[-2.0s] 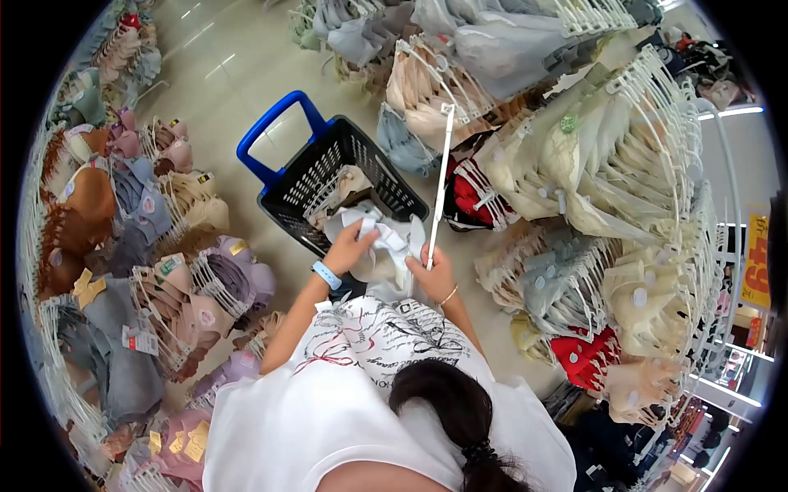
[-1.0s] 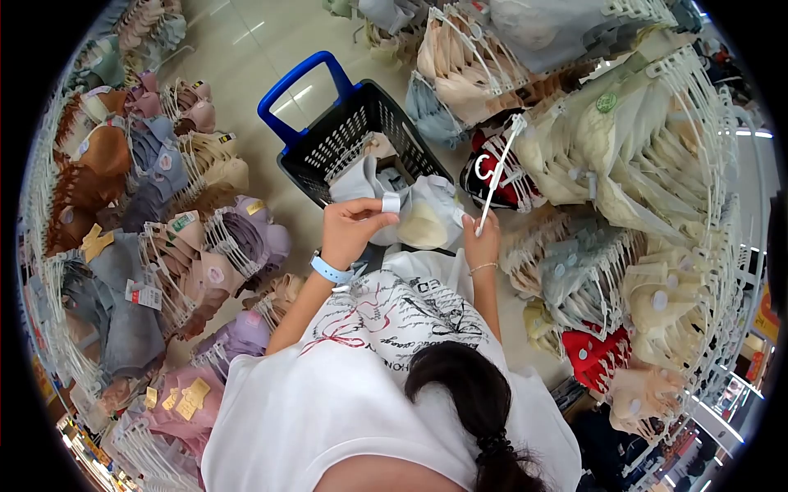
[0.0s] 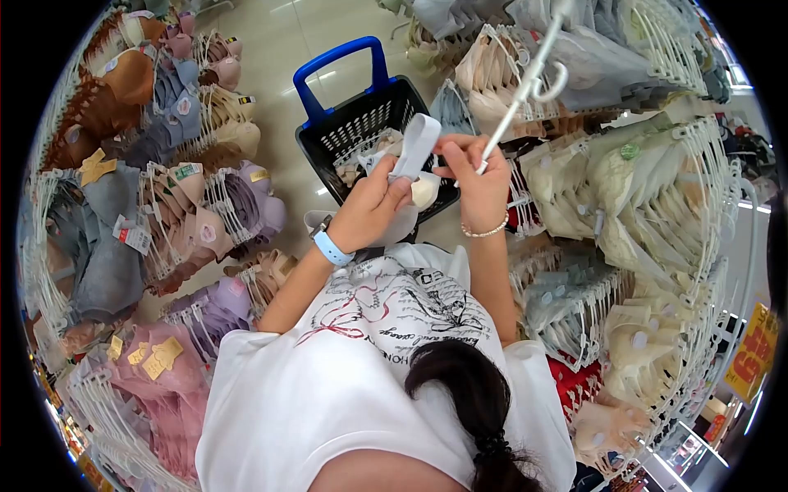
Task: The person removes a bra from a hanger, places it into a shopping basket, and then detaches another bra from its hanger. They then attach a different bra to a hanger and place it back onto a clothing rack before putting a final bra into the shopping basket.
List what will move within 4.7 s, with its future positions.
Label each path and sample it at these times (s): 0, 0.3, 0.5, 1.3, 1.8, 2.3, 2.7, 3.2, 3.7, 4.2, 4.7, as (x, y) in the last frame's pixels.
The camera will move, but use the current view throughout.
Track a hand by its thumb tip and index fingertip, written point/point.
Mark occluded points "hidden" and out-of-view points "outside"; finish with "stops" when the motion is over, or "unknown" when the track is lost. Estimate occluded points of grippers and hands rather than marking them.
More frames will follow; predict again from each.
white plastic clip hanger: (527, 86) (522, 91) (520, 96) (534, 124) (544, 130) (552, 144) (564, 149) (585, 150) (476, 122) (509, 125) (428, 184)
pale grey bra with cream pads: (404, 197) (408, 205) (411, 206) (418, 212) (420, 215) (410, 213) (386, 205) (396, 202) (397, 189) (426, 215) (396, 197)
left hand: (407, 182)/(408, 171) (413, 190)/(414, 177) (414, 193)/(416, 181) (420, 184)/(424, 180) (419, 183)/(433, 184) (432, 193)/(432, 191) (439, 203)/(437, 203) (441, 217)/(444, 210) (435, 222)/(441, 219) (395, 178)/(392, 172) (347, 153)/(344, 146)
right hand: (445, 147)/(471, 161) (440, 159)/(468, 170) (442, 164)/(471, 175) (438, 185)/(468, 193) (440, 180)/(471, 190) (446, 182)/(476, 196) (453, 186)/(486, 200) (480, 182)/(506, 203) (438, 208)/(460, 209) (448, 210)/(469, 210) (451, 252)/(432, 224)

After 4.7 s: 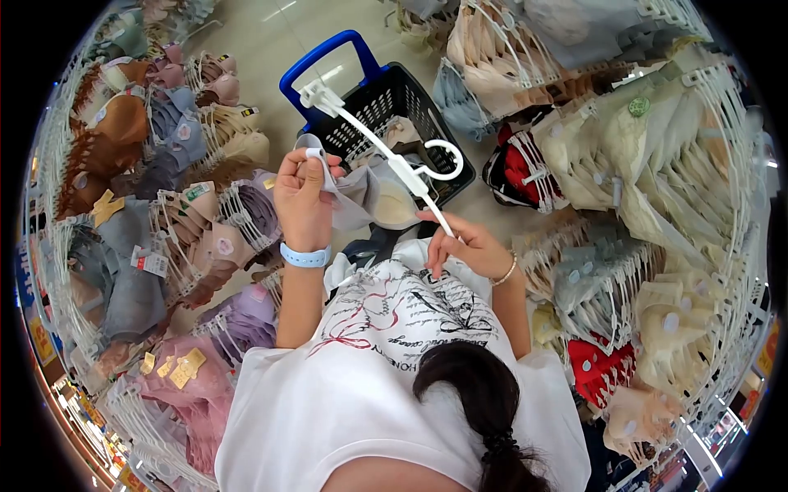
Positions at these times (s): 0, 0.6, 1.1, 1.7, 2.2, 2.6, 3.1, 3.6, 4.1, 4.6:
white plastic clip hanger: (408, 175) (410, 172) (387, 177) (419, 189) (420, 200) (424, 206) (405, 174) (456, 167) (229, 135) (288, 167)
pale grey bra with cream pads: (373, 194) (383, 210) (329, 187) (322, 201) (324, 211) (327, 205) (391, 207) (377, 196) (319, 180) (324, 205)
left hand: (312, 159)/(312, 152) (374, 174)/(378, 161) (385, 194)/(387, 182) (387, 207)/(377, 196) (395, 221)/(348, 168) (401, 230)/(374, 174) (386, 185)/(388, 170) (291, 191)/(300, 171) (199, 243)/(202, 230) (224, 216)/(229, 201)
right hand: (441, 244)/(419, 216) (493, 190)/(525, 144) (360, 196)/(354, 178) (411, 200)/(410, 181) (417, 210)/(416, 192) (425, 213)/(424, 196) (410, 211)/(424, 173) (450, 147)/(428, 166) (466, 101)/(446, 103) (401, 163)/(391, 112)

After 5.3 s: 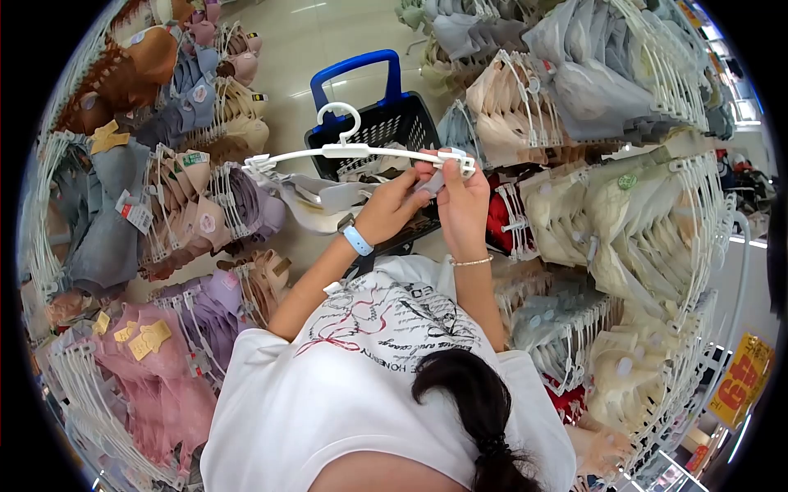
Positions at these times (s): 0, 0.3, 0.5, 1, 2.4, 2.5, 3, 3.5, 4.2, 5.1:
white plastic clip hanger: (346, 151) (362, 154) (385, 154) (412, 150) (426, 203) (430, 204) (448, 204) (456, 180) (447, 186) (384, 145)
pale grey bra with cream pads: (345, 203) (393, 213) (399, 217) (383, 222) (392, 223) (396, 225) (394, 196) (402, 193) (396, 207) (353, 171)
left hand: (428, 198)/(429, 177) (402, 182)/(403, 184) (403, 188)/(405, 196) (395, 191)/(394, 203) (396, 204)/(393, 196) (398, 205)/(397, 196) (412, 214)/(409, 207) (414, 231)/(411, 215) (425, 250)/(425, 256) (411, 169)/(428, 174)
right hand: (452, 158)/(439, 150) (428, 161)/(418, 167) (413, 172)/(427, 175) (454, 176)/(465, 178) (406, 202)/(414, 201) (411, 204)/(419, 202) (426, 204)/(435, 202) (424, 234)/(433, 226) (434, 251)/(443, 243) (457, 228)/(449, 217)

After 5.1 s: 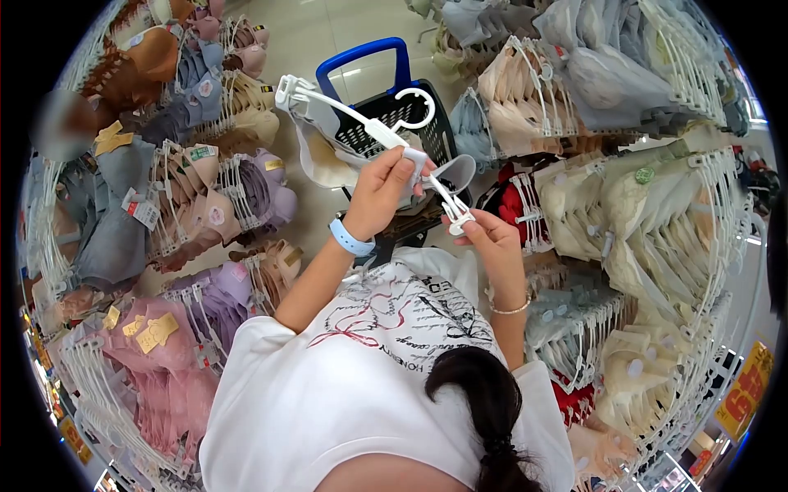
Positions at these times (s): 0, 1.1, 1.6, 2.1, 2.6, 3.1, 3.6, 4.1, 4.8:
white plastic clip hanger: (384, 135) (354, 115) (409, 129) (410, 131) (475, 141) (589, 1) outside outside (435, 77)
pale grey bra with cream pads: (351, 164) (353, 183) (352, 148) (362, 175) (376, 173) (412, 158) (336, 166) (378, 169) (460, 233)
left hand: (412, 161)/(430, 165) (448, 192)/(455, 179) (387, 210)/(398, 200) (316, 116)/(320, 84) (360, 119)/(373, 111) outside (244, 8)/(302, 12) (209, 101)/(240, 81) (461, 189)/(438, 175)
right hand: (463, 222)/(455, 210) (466, 175)/(463, 164) (497, 178)/(490, 169) (512, 183)/(499, 172) (549, 197)/(531, 173) (489, 181)/(488, 155) (441, 125)/(438, 116) (487, 129)/(498, 101) (522, 197)/(533, 146)

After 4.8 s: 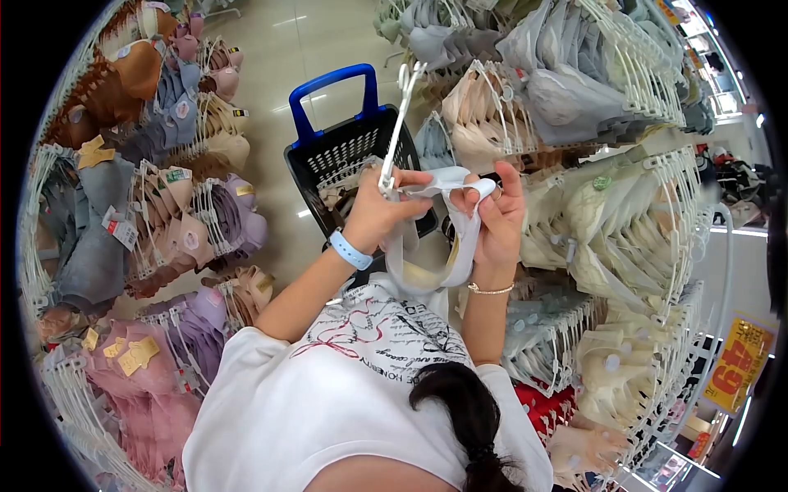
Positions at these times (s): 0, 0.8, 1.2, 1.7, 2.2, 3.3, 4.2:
white plastic clip hanger: (405, 105) (436, 103) (410, 98) (401, 71) (424, 72) (470, 94) (476, 107)
pale grey bra with cream pads: (431, 246) (425, 253) (420, 256) (414, 257) (415, 250) (414, 245) (432, 268)
left hand: (429, 207)/(408, 194) (432, 211)/(407, 217) (421, 191)/(398, 196) (435, 190)/(404, 180) (424, 170)/(393, 174) (453, 167)/(431, 161) (461, 213)/(451, 203)
right hand: (485, 209)/(494, 163) (446, 210)/(456, 200) (439, 214)/(448, 202) (431, 217)/(434, 209) (438, 217)/(438, 216) (449, 212)/(455, 208) (489, 220)/(478, 217)

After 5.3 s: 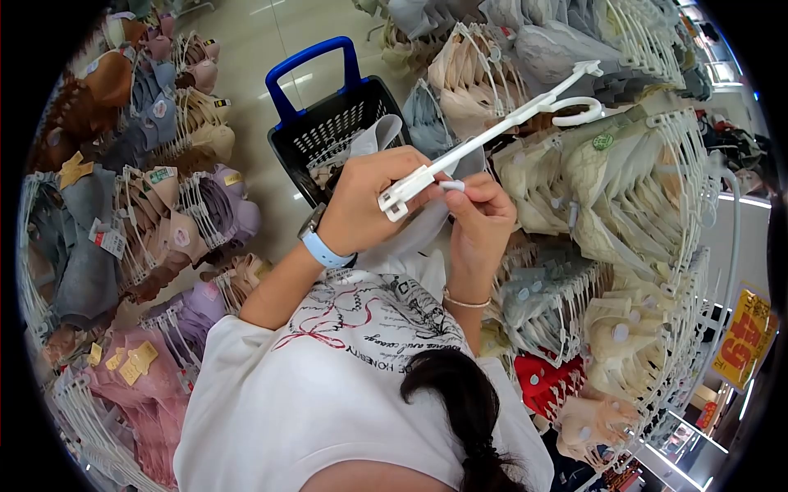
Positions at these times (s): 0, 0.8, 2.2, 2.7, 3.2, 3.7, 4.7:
white plastic clip hanger: (529, 111) (413, 123) (409, 158) (415, 158) (398, 145) (436, 85) (466, 51)
pale grey bra with cream pads: (419, 228) (396, 198) (415, 199) (420, 202) (426, 210) (388, 156) (404, 187)
left hand: (437, 193)/(437, 180) (277, 153)/(309, 180) (401, 155)/(413, 145) (408, 158)/(419, 144) (289, 87)/(280, 48) (293, 74)/(316, 75) (403, 92)/(407, 105)
right hand: (442, 197)/(460, 195) (506, 168)/(475, 166) (410, 189)/(423, 179) (414, 189)/(432, 164) (481, 186)/(477, 175) (512, 139)/(495, 128) (442, 30)/(431, 25)

